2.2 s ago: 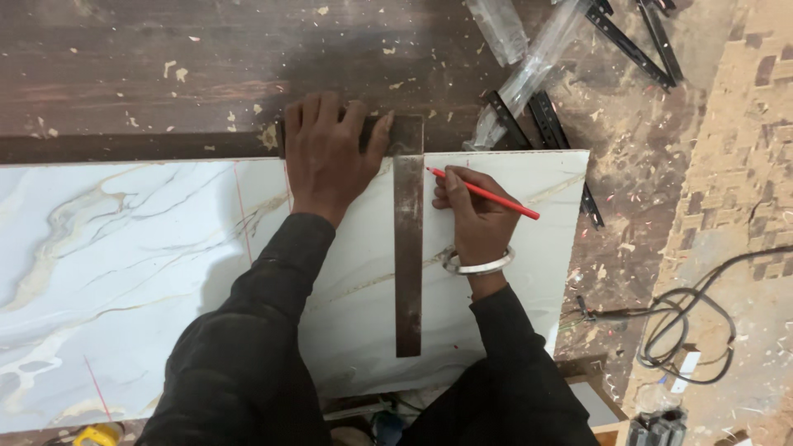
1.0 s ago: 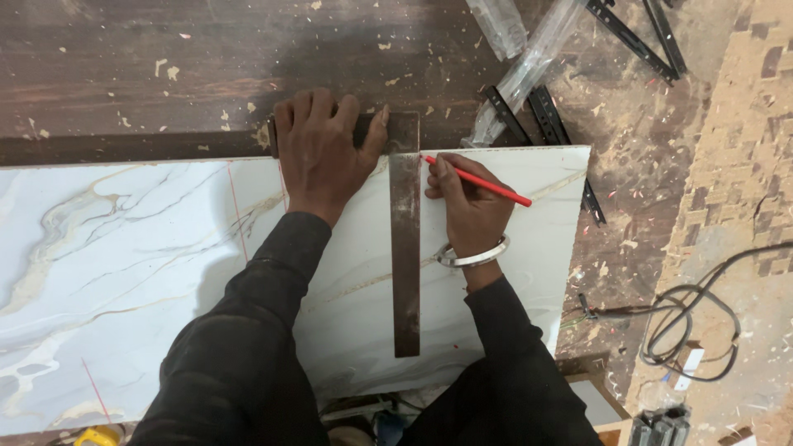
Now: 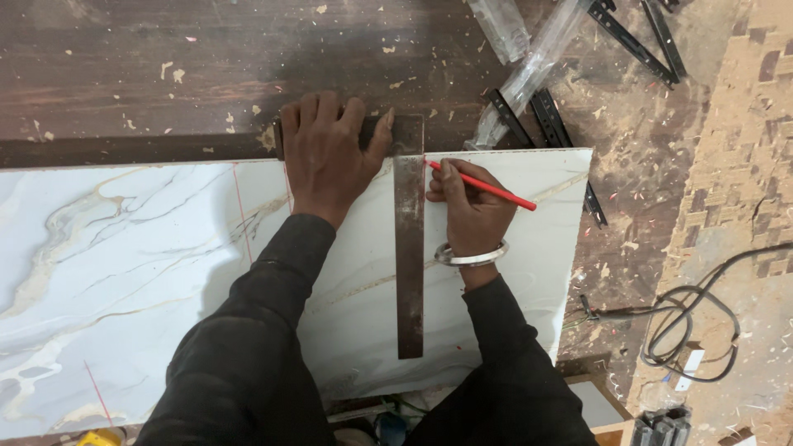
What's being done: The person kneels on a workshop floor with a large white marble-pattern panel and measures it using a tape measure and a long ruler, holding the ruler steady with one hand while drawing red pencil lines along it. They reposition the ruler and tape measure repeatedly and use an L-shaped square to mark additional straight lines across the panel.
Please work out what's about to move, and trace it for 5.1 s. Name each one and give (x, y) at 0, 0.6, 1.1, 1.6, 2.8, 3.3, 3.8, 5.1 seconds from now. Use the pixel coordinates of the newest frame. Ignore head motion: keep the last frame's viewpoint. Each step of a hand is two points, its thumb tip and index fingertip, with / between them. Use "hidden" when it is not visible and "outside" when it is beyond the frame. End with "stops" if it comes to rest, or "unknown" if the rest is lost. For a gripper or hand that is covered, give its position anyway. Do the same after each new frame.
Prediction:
metal L-shaped try square: (409, 206) (409, 205) (407, 205) (406, 205) (435, 205) (442, 205) stops
red pencil: (482, 186) (477, 255) (476, 266) (469, 293) (526, 191) (510, 189) (509, 187) (518, 177)
left hand: (387, 116)/(356, 123) (386, 117)/(355, 121) (384, 116)/(353, 122) (383, 118)/(353, 123) (419, 126)/(390, 116) (421, 127)/(397, 114) (424, 127)/(400, 108) (424, 129)/(397, 120)
right hand: (448, 166)/(445, 161) (444, 236)/(441, 232) (441, 252)/(438, 248) (437, 281)/(436, 277) (497, 174)/(488, 170) (480, 170)/(478, 162) (478, 169)/(478, 160) (485, 159)/(479, 156)

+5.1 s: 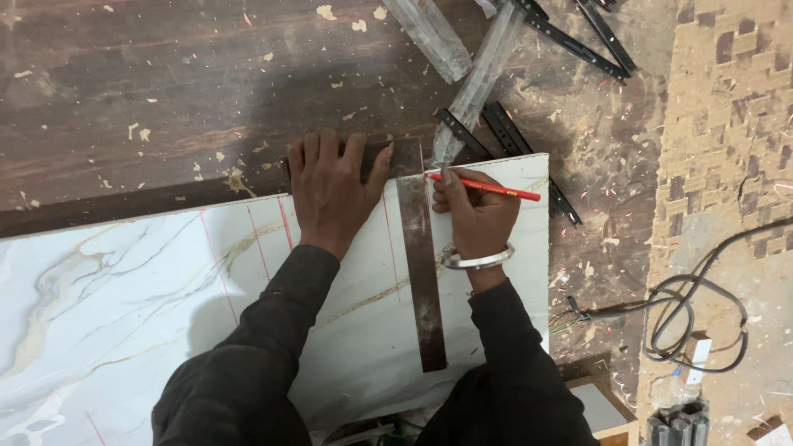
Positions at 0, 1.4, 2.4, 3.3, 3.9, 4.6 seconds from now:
metal L-shaped try square: (415, 223) (414, 224) (415, 224) (479, 215) (504, 209) (502, 209)
red pencil: (484, 187) (486, 242) (487, 228) (601, 205) (569, 201) (554, 188)
left hand: (385, 153)/(360, 147) (384, 154)/(355, 148) (385, 152)/(356, 149) (443, 147)/(424, 125) (466, 140)/(445, 123) (458, 138)/(454, 109)
right hand: (450, 174)/(445, 171) (450, 236)/(446, 235) (452, 221)/(451, 219) (576, 183)/(564, 182) (542, 182)/(537, 174) (531, 172)/(526, 164)

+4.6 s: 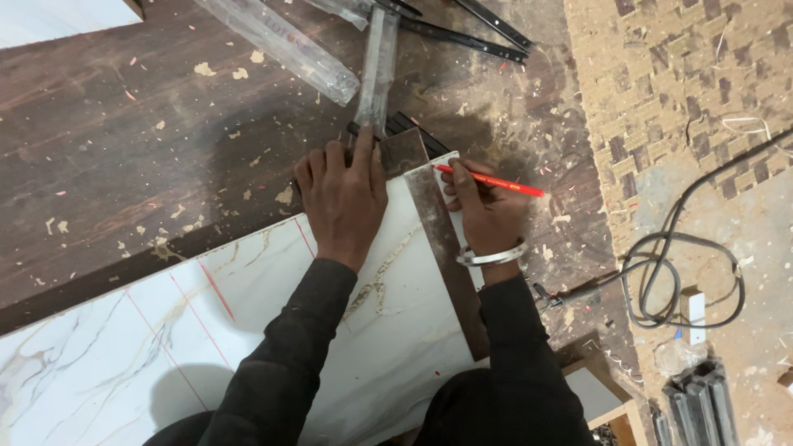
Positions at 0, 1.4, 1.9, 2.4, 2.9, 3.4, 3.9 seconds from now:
metal L-shaped try square: (434, 214) (430, 214) (432, 214) (429, 217) (147, 265) (46, 422) outside
red pencil: (489, 180) (526, 314) (535, 337) (512, 281) (503, 262) (520, 257) (401, 325)
left hand: (375, 154)/(364, 127) (369, 151)/(364, 138) (369, 153)/(365, 139) (363, 152)/(358, 146) (9, 343)/(24, 331) outside (164, 413)/(116, 387)
right hand: (461, 170)/(457, 161) (495, 310)/(491, 302) (506, 334)/(500, 328) (508, 258)/(509, 248) (502, 236)/(511, 228) (508, 241)/(531, 217) (391, 311)/(385, 286)

